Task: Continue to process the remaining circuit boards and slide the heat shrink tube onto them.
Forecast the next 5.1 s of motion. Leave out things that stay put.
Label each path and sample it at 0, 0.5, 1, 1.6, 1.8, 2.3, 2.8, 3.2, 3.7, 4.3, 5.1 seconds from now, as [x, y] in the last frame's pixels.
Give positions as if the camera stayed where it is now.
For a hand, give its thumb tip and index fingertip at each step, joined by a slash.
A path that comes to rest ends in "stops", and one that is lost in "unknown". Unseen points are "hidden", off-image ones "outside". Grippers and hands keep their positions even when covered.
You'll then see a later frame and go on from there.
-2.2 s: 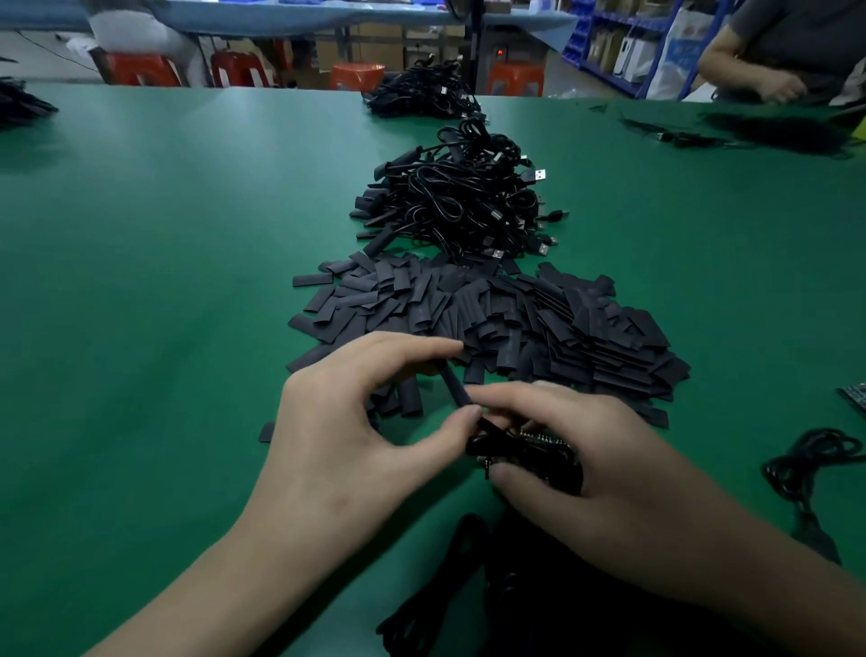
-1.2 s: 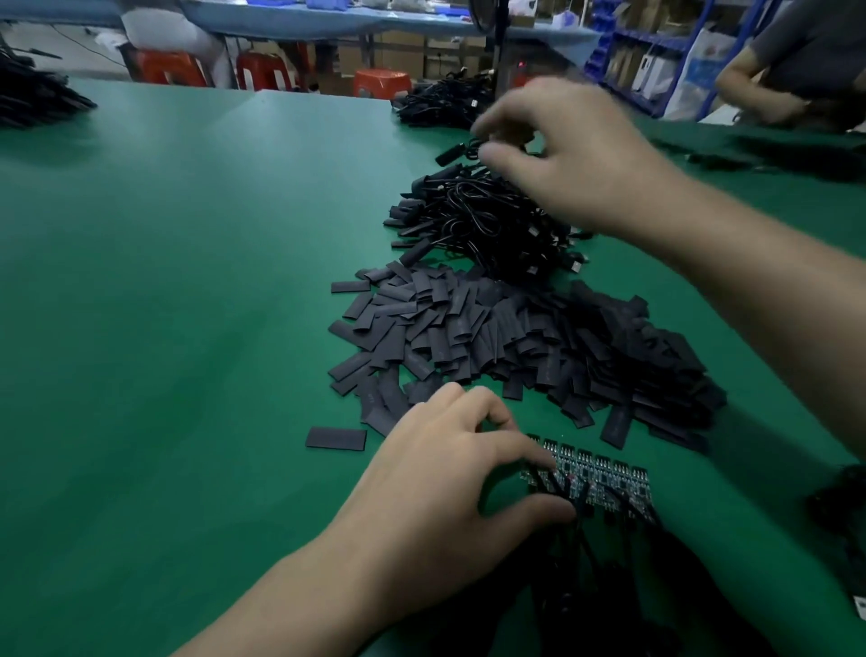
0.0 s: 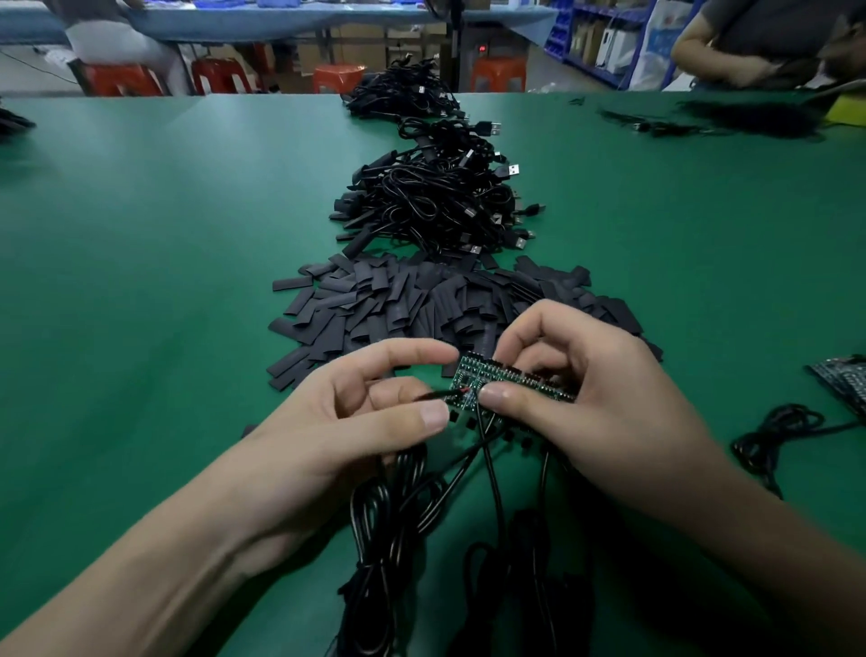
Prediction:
circuit board panel with cables: [507, 389] [525, 376] [510, 392] [491, 427] [493, 432] [504, 433] [496, 454] stops
small circuit board with USB cable: [465, 377] [480, 366] [471, 385] [451, 424] [455, 427] [434, 375] [665, 168] [504, 355] [484, 379] [479, 384] [476, 421]
black heat shrink tube: hidden hidden hidden hidden hidden hidden [370, 395] [372, 395] [449, 410] [425, 390] [434, 420]
left hand: [446, 429]/[462, 362] [480, 464]/[485, 367] [418, 355]/[441, 340] [457, 433]/[457, 435] [476, 435]/[460, 443] [439, 396]/[426, 396] [426, 407]/[400, 373] [388, 401]/[396, 389] [455, 409]/[466, 387] [439, 404]/[439, 372] [447, 435]/[452, 401]
right hand: [477, 393]/[503, 369] [487, 380]/[513, 360] [481, 395]/[494, 372] [459, 425]/[469, 432] [466, 432]/[473, 441] [432, 424]/[422, 401] [674, 183]/[639, 225] [509, 355]/[510, 396] [474, 397]/[465, 401] [493, 376]/[484, 420] [485, 415]/[496, 456]

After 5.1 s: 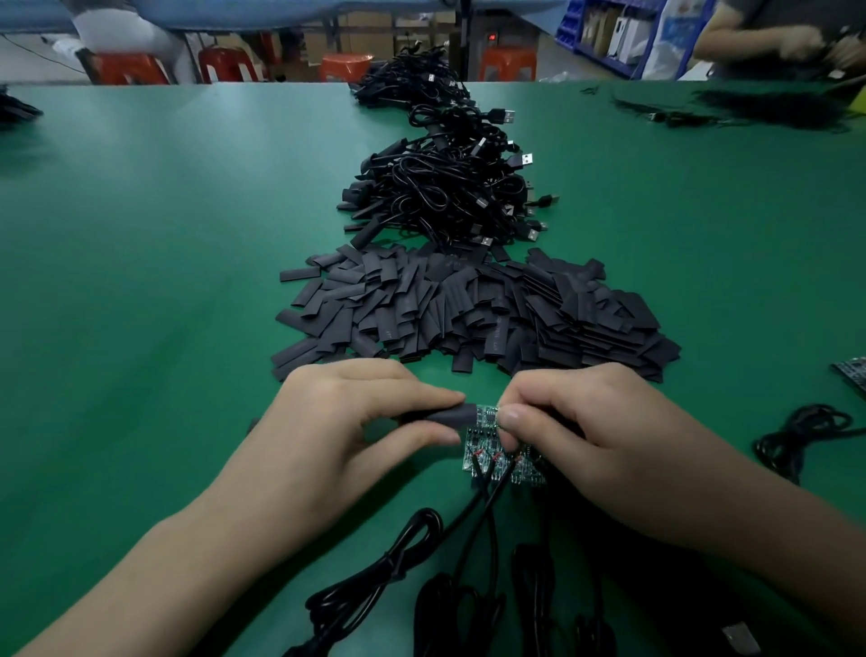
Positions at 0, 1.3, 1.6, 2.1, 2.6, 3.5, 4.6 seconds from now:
small circuit board with USB cable: [490, 417] [487, 387] [467, 377] [460, 377] [467, 374] [474, 407] [501, 107]
black heat shrink tube: [447, 416] [449, 387] [440, 361] [440, 347] [443, 338] [463, 380] [477, 113]
left hand: [460, 432]/[464, 397] [456, 396]/[463, 363] [447, 377]/[445, 318] [465, 383]/[430, 297] [461, 372]/[422, 288] [482, 410]/[453, 312] [507, 457]/[483, 406]
right hand: [500, 411]/[510, 454] [489, 396]/[496, 380] [484, 391]/[484, 395] [482, 395]/[478, 390] [480, 396]/[479, 383] [493, 405]/[487, 401] [519, 108]/[522, 118]

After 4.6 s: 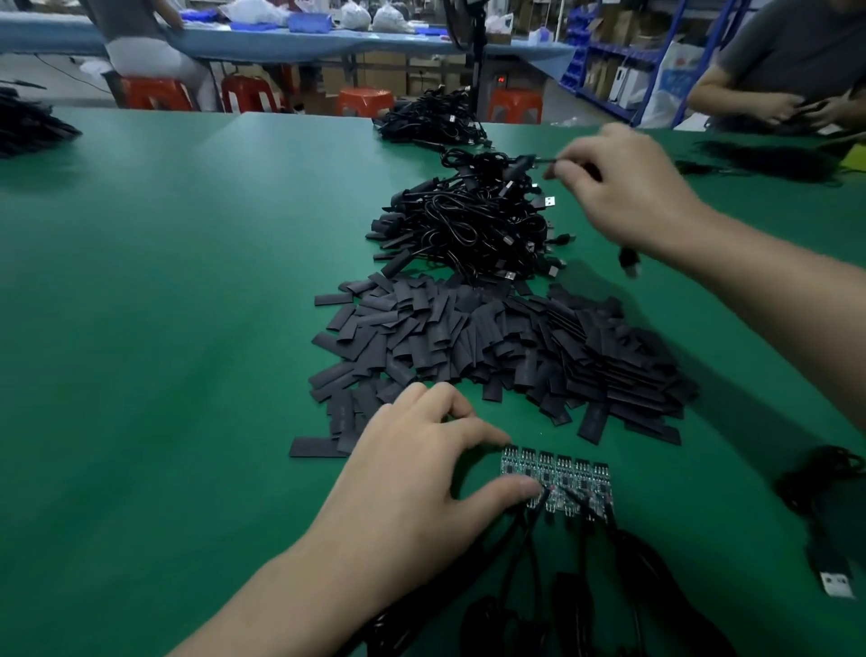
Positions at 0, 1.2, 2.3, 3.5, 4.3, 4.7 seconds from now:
circuit board panel with cables: [558, 482] [551, 436] hidden [574, 475] stops
small circuit board with USB cable: [541, 161] [468, 173] stops
black heat shrink tube: [520, 165] [440, 168] stops
small circuit board with USB cable: [511, 474] [502, 425] [514, 401] [583, 358] [526, 394] [525, 425]
black heat shrink tube: hidden hidden hidden [405, 391] [485, 415] [486, 421]
left hand: [552, 485]/[517, 434] [508, 438]/[508, 419] [499, 396]/[511, 392] [425, 399]/[419, 374] [500, 429]/[493, 393] [494, 435]/[495, 401]
right hand: [552, 160]/[551, 168] [511, 432]/[518, 450] [505, 442]/[500, 452] [590, 367]/[598, 382] [545, 391]/[525, 431] [545, 425]/[550, 474]

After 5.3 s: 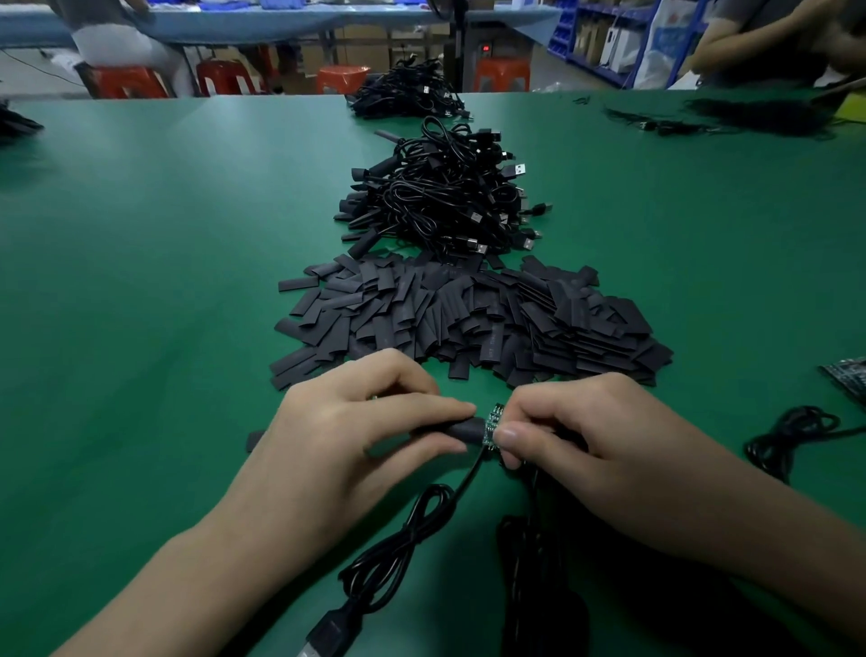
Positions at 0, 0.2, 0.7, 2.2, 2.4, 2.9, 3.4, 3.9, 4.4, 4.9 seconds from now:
small circuit board with USB cable: [492, 429] [488, 425] [483, 407] [469, 388] [470, 392] [473, 387] [480, 396] [490, 418] [461, 389] [504, 191]
black heat shrink tube: [456, 431] [454, 426] [451, 408] [448, 358] [453, 360] [455, 354] [464, 374] [477, 399] [438, 358] [468, 181]
left hand: [460, 436]/[466, 400] [463, 435]/[469, 398] [467, 420]/[466, 388] [466, 394]/[438, 299] [467, 396]/[442, 298] [468, 394]/[434, 290] [472, 398]/[455, 326] [493, 422]/[482, 361] [453, 387]/[431, 308] [501, 444]/[479, 401]
right hand: [492, 428]/[508, 469] [486, 418]/[489, 425] [493, 406]/[492, 410] [485, 403]/[488, 406] [499, 396]/[491, 383] [492, 405]/[482, 400] [501, 394]/[488, 389] [508, 408]/[505, 417] [486, 418]/[490, 420] [553, 223]/[545, 225]

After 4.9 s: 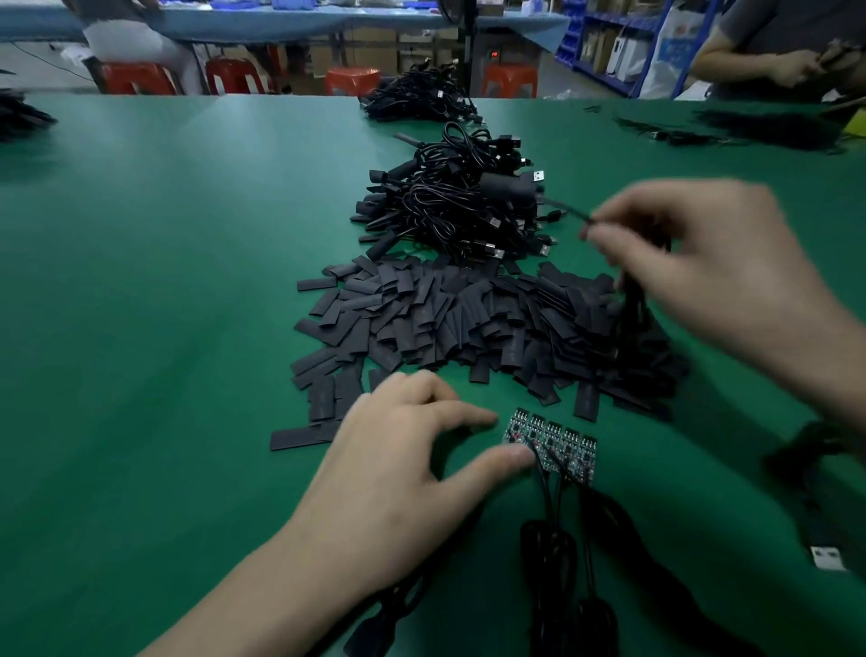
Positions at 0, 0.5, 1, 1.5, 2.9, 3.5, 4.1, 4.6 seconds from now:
circuit board panel with cables: [551, 446] [551, 446] [536, 443] [508, 425] [487, 452] [496, 454] stops
small circuit board with USB cable: [541, 199] [430, 146] [447, 149] stops
black heat shrink tube: [507, 188] [408, 141] [419, 142] stops
small circuit board with USB cable: [518, 429] [518, 429] [519, 432] [471, 406] [458, 370] [672, 201] [491, 378] [508, 365]
black heat shrink tube: hidden hidden hidden hidden hidden [379, 436] [462, 415] [450, 387]
left hand: [534, 450]/[504, 406] [526, 444]/[539, 419] [473, 402]/[497, 396] [492, 415]/[485, 411] [487, 389]/[457, 375] [420, 456]/[384, 411] [468, 385]/[472, 416] [471, 405]/[471, 366]
right hand: [584, 232]/[574, 233] [431, 152]/[444, 133] [515, 432]/[564, 416] [485, 412]/[502, 405] [473, 428]/[465, 386] [669, 233]/[638, 256] [492, 398]/[485, 409] [529, 353]/[514, 408]

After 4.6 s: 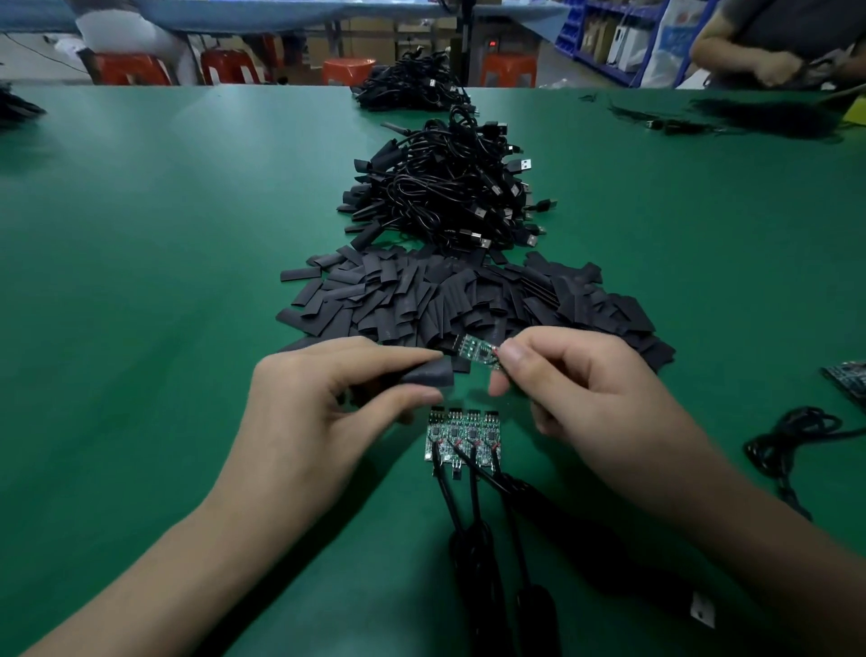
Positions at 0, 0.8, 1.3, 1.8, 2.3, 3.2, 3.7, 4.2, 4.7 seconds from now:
small circuit board with USB cable: [479, 351] [469, 387] [471, 410] [474, 402] [474, 379] [476, 381] [478, 381] [468, 366] [460, 374]
black heat shrink tube: [422, 374] [417, 381] [427, 408] [439, 403] [431, 381] [437, 385] [442, 380] [442, 343] [441, 345]
left hand: [443, 393]/[444, 353] [440, 401]/[441, 365] [442, 428]/[451, 389] [454, 419]/[461, 383] [457, 395]/[458, 362] [450, 397]/[447, 361] [459, 392]/[464, 354] [461, 376]/[426, 276] [463, 377]/[428, 283]
right hand: [501, 339]/[487, 395] [486, 386]/[505, 439] [484, 395]/[498, 445] [475, 394]/[477, 436] [488, 383]/[492, 386] [496, 376]/[494, 381] [488, 382]/[490, 373] [486, 376]/[486, 373] [489, 383]/[480, 374]

